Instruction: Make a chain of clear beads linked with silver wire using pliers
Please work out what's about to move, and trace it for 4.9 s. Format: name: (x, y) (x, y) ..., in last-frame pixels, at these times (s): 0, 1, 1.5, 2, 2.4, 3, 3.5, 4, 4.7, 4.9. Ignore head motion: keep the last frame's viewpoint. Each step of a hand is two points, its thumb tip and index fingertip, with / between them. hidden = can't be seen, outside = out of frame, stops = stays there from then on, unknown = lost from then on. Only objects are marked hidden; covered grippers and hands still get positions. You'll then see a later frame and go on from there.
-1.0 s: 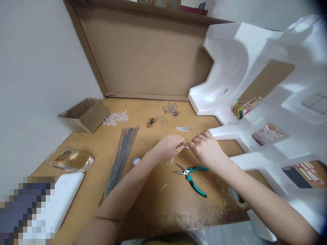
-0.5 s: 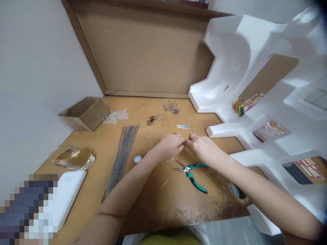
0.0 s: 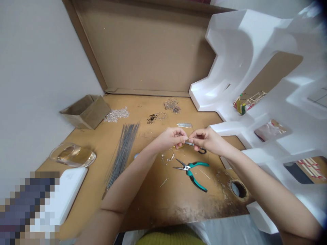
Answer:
teal-handled needle-nose pliers: (189, 169) (189, 169) (189, 169) (189, 169) (189, 169) (189, 170) (200, 157) (211, 149) (212, 141) (212, 140)
short silver wire piece with clear bead: (188, 139) (189, 139) (187, 138) (187, 137) (188, 137) (184, 134) (181, 134) (182, 135) (183, 139) (183, 139)
left hand: (188, 139)/(186, 140) (188, 140)/(186, 139) (187, 139)/(184, 138) (187, 139)/(185, 139) (189, 138)/(185, 139) (185, 136)/(182, 136) (182, 131)/(179, 132) (182, 130)/(179, 131) (183, 132)/(180, 134) (183, 132)/(180, 134)
right hand: (189, 140)/(190, 144) (190, 141)/(191, 143) (188, 140)/(190, 142) (188, 140)/(191, 142) (186, 141)/(190, 138) (198, 187)/(191, 165) (214, 169)/(200, 161) (210, 156)/(209, 148) (221, 139)/(215, 130) (220, 140)/(214, 130)

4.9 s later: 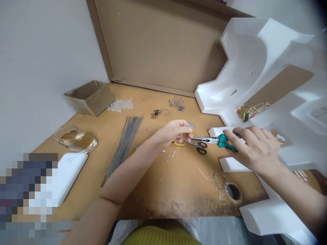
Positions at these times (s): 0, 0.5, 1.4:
teal-handled needle-nose pliers: (221, 141) (222, 141) (230, 146)
left hand: (193, 130)/(189, 131) (194, 131)/(191, 132) (196, 138)/(193, 138)
right hand: (227, 142)/(222, 133) (229, 145)/(224, 134) (233, 152)/(231, 144)

